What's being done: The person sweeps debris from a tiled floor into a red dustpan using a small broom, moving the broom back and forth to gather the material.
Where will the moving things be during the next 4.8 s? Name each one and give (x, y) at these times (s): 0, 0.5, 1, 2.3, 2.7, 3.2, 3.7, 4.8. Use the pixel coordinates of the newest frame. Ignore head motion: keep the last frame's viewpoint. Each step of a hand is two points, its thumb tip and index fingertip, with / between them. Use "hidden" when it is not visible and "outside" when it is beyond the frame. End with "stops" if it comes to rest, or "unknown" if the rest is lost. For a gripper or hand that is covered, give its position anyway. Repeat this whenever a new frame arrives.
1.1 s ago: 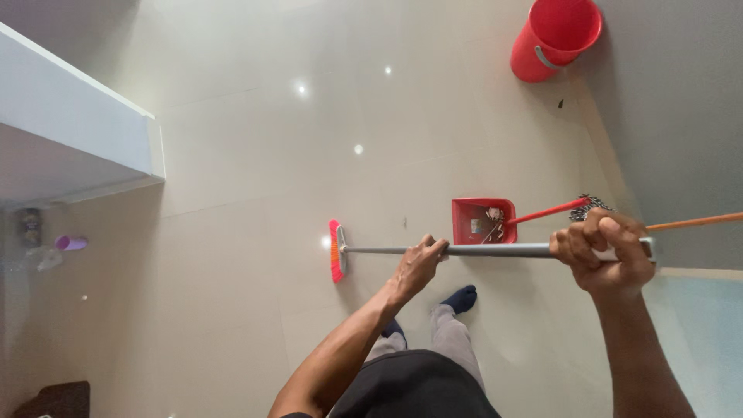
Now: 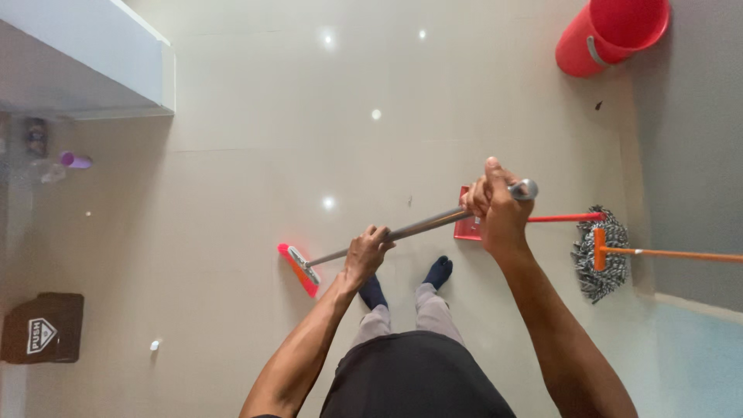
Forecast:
pink broom with grey handle: (395, 235) (464, 225) (452, 218) (484, 257) (526, 251) (498, 233) (497, 273) (433, 233)
left hand: (394, 242)/(387, 235) (461, 226)/(460, 214) (440, 215)/(445, 209) (479, 261)/(476, 250) (507, 256)/(515, 244) (481, 229)/(483, 216) (487, 273)/(478, 257) (425, 227)/(422, 219)
right hand: (492, 160)/(493, 198) (603, 181)/(585, 234) (577, 255)/(575, 277) (647, 292)/(656, 322) outside/(740, 364) (549, 297)/(549, 298) (568, 308)/(563, 327) (518, 230)/(539, 256)

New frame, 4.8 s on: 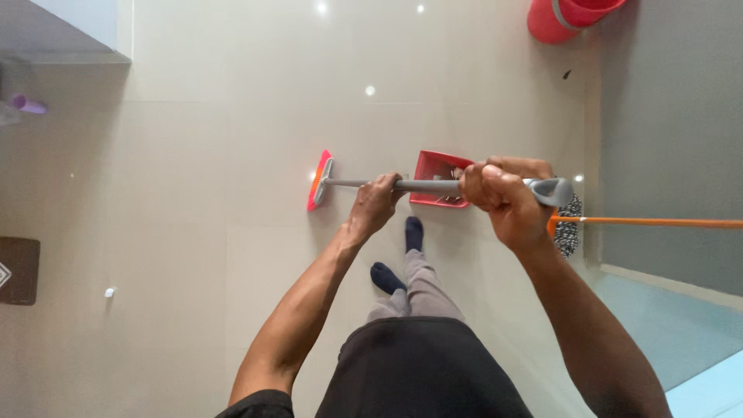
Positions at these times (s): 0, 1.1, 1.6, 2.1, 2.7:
pink broom with grey handle: (406, 186) (441, 173) (458, 208) (367, 221) (306, 200)
left hand: (401, 186)/(398, 178) (435, 174)/(433, 165) (455, 205)/(447, 195) (379, 234)/(369, 221) (331, 195)/(319, 193)
right hand: (490, 170)/(510, 198) (539, 125)/(549, 176) (546, 172)/(557, 213) (372, 103)/(398, 129) (229, 167)/(289, 177)

